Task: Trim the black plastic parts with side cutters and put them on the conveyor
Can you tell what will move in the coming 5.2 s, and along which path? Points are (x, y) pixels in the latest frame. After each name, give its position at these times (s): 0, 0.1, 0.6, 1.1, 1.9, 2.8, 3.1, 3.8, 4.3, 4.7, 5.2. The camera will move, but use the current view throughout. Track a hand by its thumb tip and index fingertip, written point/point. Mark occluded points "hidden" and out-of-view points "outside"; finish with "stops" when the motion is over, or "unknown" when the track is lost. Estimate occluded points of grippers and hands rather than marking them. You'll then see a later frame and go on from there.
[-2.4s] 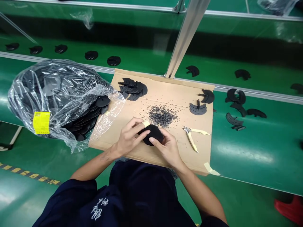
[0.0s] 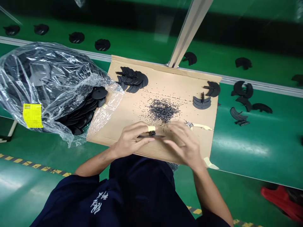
side cutters with cream handles: (195, 127) (195, 127) (187, 132) (174, 127) (181, 122) (177, 143) (175, 130) (176, 128) (194, 124) (199, 129) (199, 129)
black curved plastic part with stem: (151, 135) (148, 130) (159, 123) (163, 119) (166, 114) (166, 128) (166, 125) (169, 124) (162, 103) (140, 25) (122, 41)
black oval plastic disc: (150, 137) (146, 132) (158, 125) (161, 120) (164, 115) (164, 128) (164, 127) (167, 126) (158, 105) (139, 27) (121, 42)
left hand: (154, 138)/(158, 128) (152, 135)/(154, 126) (157, 132)/(160, 125) (158, 131)/(160, 124) (163, 122)/(164, 117) (154, 129)/(161, 127) (159, 133)/(159, 127) (156, 131)/(160, 125) (155, 108)/(157, 109) (137, 42)/(140, 33) (125, 69)/(126, 69)
right hand: (167, 139)/(168, 126) (180, 135)/(188, 119) (184, 135)/(179, 124) (170, 134)/(168, 124) (175, 126)/(176, 118) (171, 138)/(165, 130) (172, 130)/(168, 124) (178, 124)/(172, 124) (187, 125)/(189, 117) (194, 130)/(198, 120) (192, 129)/(197, 116)

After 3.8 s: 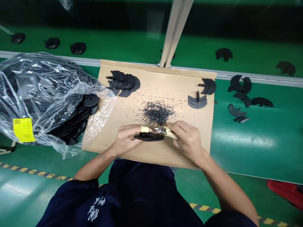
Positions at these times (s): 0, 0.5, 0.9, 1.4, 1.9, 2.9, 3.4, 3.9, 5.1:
side cutters with cream handles: (168, 132) (187, 126) (194, 130) (194, 130) (189, 134) stops
black curved plastic part with stem: (150, 136) (132, 119) (120, 27) (101, 46) stops
black oval plastic disc: (149, 138) (128, 121) (118, 29) (101, 47) stops
black curved plastic part with stem: hidden hidden hidden (124, 76) (119, 88) (149, 137) (148, 140) (147, 144) (146, 147)
black oval plastic disc: hidden hidden hidden hidden hidden (97, 99) (101, 107) (140, 137) (145, 148)
left hand: (149, 136)/(151, 130) (145, 113)/(148, 113) (123, 44)/(126, 34) (114, 73)/(116, 73) (116, 92)/(118, 93) (92, 98)/(93, 98) (102, 105)/(105, 102) (135, 133)/(136, 132) (147, 152)/(152, 141)
right hand: (171, 127)/(165, 127) (181, 126)/(183, 118) (190, 130)/(194, 120) (187, 130)/(192, 116) (151, 127)/(146, 114) (146, 135)/(144, 131) (144, 138)/(144, 136) (144, 143)/(144, 137) (148, 145)/(148, 145)

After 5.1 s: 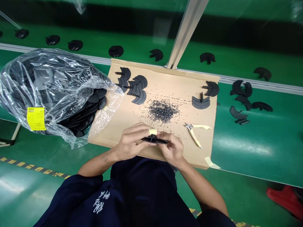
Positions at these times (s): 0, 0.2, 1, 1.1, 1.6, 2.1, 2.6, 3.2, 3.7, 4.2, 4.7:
side cutters with cream handles: (194, 131) (194, 131) (194, 131) (194, 131) (194, 131) (194, 131) (194, 131) (178, 134) (174, 130) (174, 126) (179, 125)
black curved plastic part with stem: (155, 139) (156, 139) (157, 140) (156, 140) (152, 149) (153, 152) (150, 132) (154, 129) (158, 128) (155, 125) (163, 121)
black oval plastic disc: (153, 141) (154, 141) (156, 142) (155, 141) (150, 150) (151, 153) (150, 133) (153, 130) (157, 128) (154, 126) (160, 122)
left hand: (157, 143)/(161, 134) (157, 145)/(163, 133) (159, 145)/(165, 133) (157, 142)/(164, 131) (157, 144)/(157, 143) (157, 148)/(158, 147) (156, 135)/(155, 128) (158, 133)/(159, 127) (161, 131)/(161, 125) (160, 127)/(163, 120) (161, 122)/(157, 114)
right hand: (156, 139)/(156, 139) (156, 140)/(156, 141) (156, 141)/(157, 141) (156, 140)/(156, 137) (161, 143)/(158, 143) (161, 145)/(158, 145) (185, 135)/(196, 119) (174, 137)/(172, 128) (169, 134)/(168, 124) (170, 127)/(170, 121) (168, 125)/(170, 120)

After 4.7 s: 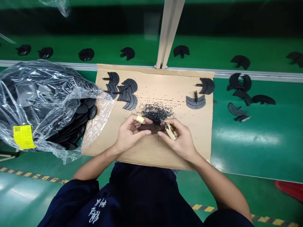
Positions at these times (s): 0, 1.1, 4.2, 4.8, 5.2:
side cutters with cream handles: (170, 131) (163, 140) (180, 132) stops
black curved plastic part with stem: (152, 128) (148, 140) (83, 53) stops
black oval plastic disc: (150, 129) (146, 143) (82, 54) stops
black curved plastic part with stem: hidden hidden (126, 141) (152, 142) (145, 145)
black oval plastic disc: hidden hidden hidden (86, 105) (130, 141)
left hand: (150, 129)/(146, 121) (147, 141)/(151, 133) (120, 135)/(121, 144) (90, 112)/(93, 114) (128, 140)/(128, 134)
right hand: (158, 131)/(161, 125) (162, 138)/(158, 131) (155, 166)/(152, 150) (148, 144)/(147, 132) (142, 143)/(139, 137)

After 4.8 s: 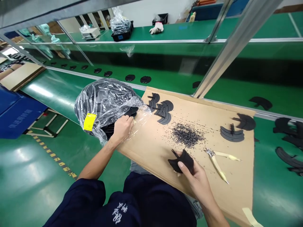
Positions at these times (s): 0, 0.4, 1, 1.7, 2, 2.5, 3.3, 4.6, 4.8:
side cutters with cream handles: (217, 160) (217, 160) (217, 160) (217, 160) (217, 160) (217, 160) (197, 163) (209, 157) (203, 156)
black curved plastic part with stem: (182, 162) (180, 161) (184, 161) (180, 160) (183, 163) (178, 156) (185, 151) (186, 140) (191, 145)
black oval plastic disc: (131, 113) (167, 152) (180, 158) (179, 161) (181, 164) (177, 157) (183, 152) (184, 141) (189, 145)
left hand: (132, 119)/(132, 122) (163, 151)/(162, 146) (171, 154)/(180, 149) (177, 165)/(183, 156) (180, 169)/(185, 161) (177, 164)/(181, 155) (181, 159)/(183, 154) (184, 146)/(183, 141) (185, 149)/(184, 144)
right hand: (179, 161)/(176, 151) (176, 157)/(170, 152) (174, 157)/(174, 158) (178, 165)/(175, 161) (178, 168)/(174, 162) (191, 166)/(195, 151) (191, 169)/(189, 156) (194, 156)/(197, 148) (191, 153)/(192, 148)

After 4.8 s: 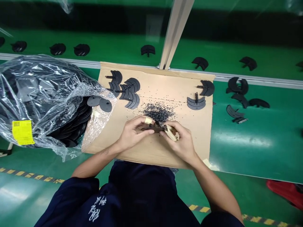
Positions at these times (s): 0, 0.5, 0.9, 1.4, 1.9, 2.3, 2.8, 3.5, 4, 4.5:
side cutters with cream handles: (170, 132) (171, 132) (166, 134) (165, 137) (168, 130) (192, 129) (193, 130) (172, 144) (170, 141) (167, 142)
black curved plastic part with stem: (154, 128) (151, 133) (151, 135) (151, 139) (156, 134) (137, 93) (121, 53) (106, 52) stops
black oval plastic disc: (151, 129) (150, 135) (150, 137) (150, 140) (156, 135) (136, 94) (120, 55) (105, 53) stops
black curved plastic part with stem: hidden hidden hidden hidden hidden hidden hidden (152, 127) (156, 143) (154, 150)
black oval plastic disc: (106, 105) (106, 105) (106, 105) (106, 105) (106, 105) (106, 105) (106, 105) (106, 105) (111, 106) (146, 141)
left hand: (154, 129)/(153, 123) (147, 134)/(154, 128) (148, 134)/(154, 129) (148, 136)/(155, 131) (153, 136)/(156, 127) (125, 76)/(138, 88) (127, 48)/(128, 49) (146, 114)/(150, 117) (109, 103)/(114, 105) (140, 138)/(147, 141)
right hand: (161, 131)/(161, 126) (169, 134)/(164, 127) (165, 134)/(161, 127) (168, 131)/(163, 131) (172, 129)/(166, 124) (184, 127)/(183, 120) (187, 129)/(186, 122) (160, 137)/(163, 134) (156, 138)/(159, 132) (155, 142)/(154, 138)

